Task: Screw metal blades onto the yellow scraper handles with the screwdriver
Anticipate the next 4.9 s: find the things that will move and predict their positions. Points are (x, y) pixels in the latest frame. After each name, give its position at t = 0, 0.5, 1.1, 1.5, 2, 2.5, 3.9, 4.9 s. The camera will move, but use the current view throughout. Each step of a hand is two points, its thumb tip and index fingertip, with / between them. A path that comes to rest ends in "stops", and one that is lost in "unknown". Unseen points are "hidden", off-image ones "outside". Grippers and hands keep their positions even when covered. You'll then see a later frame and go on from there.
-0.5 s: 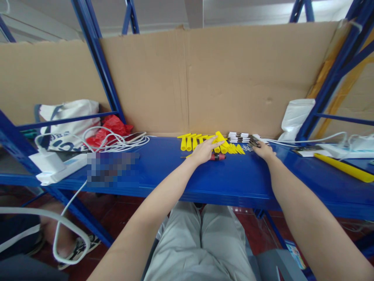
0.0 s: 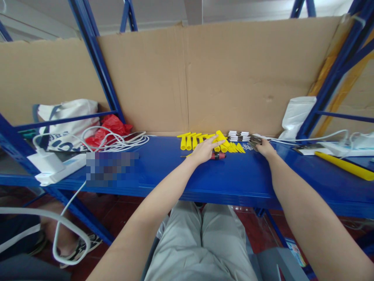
small yellow clamp plate: hidden hidden hidden hidden (235, 133) (237, 144) hidden hidden
left hand: (209, 148)/(224, 141) (209, 148)/(224, 141) (209, 149)/(224, 138) (212, 151)/(224, 136) (211, 150)/(223, 133) unknown

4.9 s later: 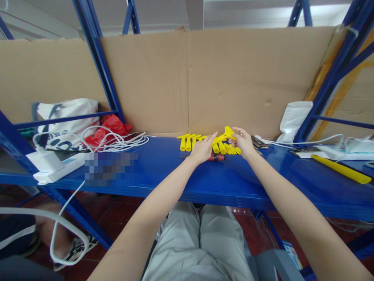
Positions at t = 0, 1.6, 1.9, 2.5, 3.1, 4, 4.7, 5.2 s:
long yellow scraper: (336, 167) (336, 167) (336, 167) (336, 167) (336, 167) (336, 167) (323, 157) (258, 112)
black and white card sleeve: (306, 153) (306, 153) (306, 153) (306, 153) (306, 153) (306, 153) (299, 151) (240, 99)
yellow T-shaped scraper handle: (224, 137) (178, 139) (177, 139) (176, 139) (178, 139) (176, 142) stops
left hand: (209, 147)/(217, 132) (181, 143)/(182, 141) (185, 146)/(185, 143) (181, 143)/(180, 141) (179, 141)/(177, 134) (203, 141)/(209, 139) (203, 141)/(209, 138) (212, 139)/(210, 128)
right hand: (231, 132)/(231, 128) (229, 138)/(227, 138) (228, 138)/(227, 138) (227, 139)/(225, 138) (226, 139)/(225, 139) (263, 143)/(263, 143) (319, 160)/(320, 158) (258, 118)/(260, 109)

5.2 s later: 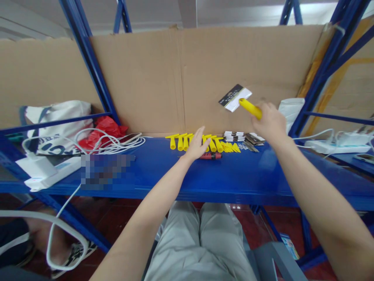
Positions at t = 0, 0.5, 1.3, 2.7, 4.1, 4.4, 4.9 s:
long yellow scraper: (252, 110) (218, 136) (210, 138) (211, 133) (184, 138) (184, 139) (196, 148)
black and white card sleeve: (235, 98) (213, 130) (208, 137) (214, 130) (207, 140) (219, 128) (258, 124)
left hand: (209, 138)/(207, 127) (214, 136)/(213, 129) (212, 134)/(211, 137) (201, 124)/(205, 124) (192, 131)/(182, 129) (188, 134)/(179, 130) (198, 139)/(198, 134)
right hand: (253, 116)/(255, 107) (220, 140)/(217, 134) (214, 142)/(212, 134) (225, 127)/(229, 132) (216, 135)/(220, 139) (229, 129)/(232, 132) (257, 133)/(259, 131)

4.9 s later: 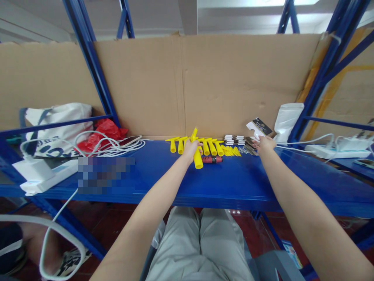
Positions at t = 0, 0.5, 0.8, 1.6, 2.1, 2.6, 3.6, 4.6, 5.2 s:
red and black screwdriver: (207, 160) (207, 160) (207, 160) (207, 160) (207, 160) (207, 158) (224, 137) (231, 134) (231, 131)
black and white card sleeve: (259, 128) (257, 141) (255, 142) (256, 142) (258, 142) (258, 142) hidden hidden hidden
left hand: (199, 143)/(198, 137) (200, 143)/(199, 138) (201, 143)/(200, 139) (201, 138)/(209, 144) (199, 137)/(202, 138) (198, 146)/(197, 137) (199, 147)/(198, 141) unknown
right hand: (258, 137)/(260, 134) (261, 140)/(259, 142) (260, 140)/(259, 143) (247, 132)/(245, 130) (222, 159)/(221, 156) (217, 158)/(218, 156) (238, 125)/(241, 133) (245, 123)/(248, 131) (248, 121)/(248, 130)

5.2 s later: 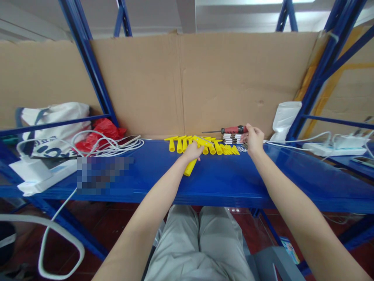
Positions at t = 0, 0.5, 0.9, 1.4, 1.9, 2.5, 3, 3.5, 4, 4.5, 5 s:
red and black screwdriver: (229, 130) (228, 133) (227, 133) (226, 135) stops
left hand: (204, 147)/(202, 147) (202, 141)/(207, 146) (196, 136)/(201, 142) (196, 138)/(201, 142) (196, 137)/(200, 141) (198, 139)/(202, 143) stops
right hand: (246, 120)/(246, 129) (244, 121)/(246, 130) (242, 122)/(244, 130) (240, 123)/(243, 131) (240, 124)/(243, 131) (242, 124)/(243, 130) (240, 124)/(243, 130) (240, 125)/(242, 131) (237, 126)/(239, 133) (240, 123)/(242, 132) (240, 123)/(242, 132)

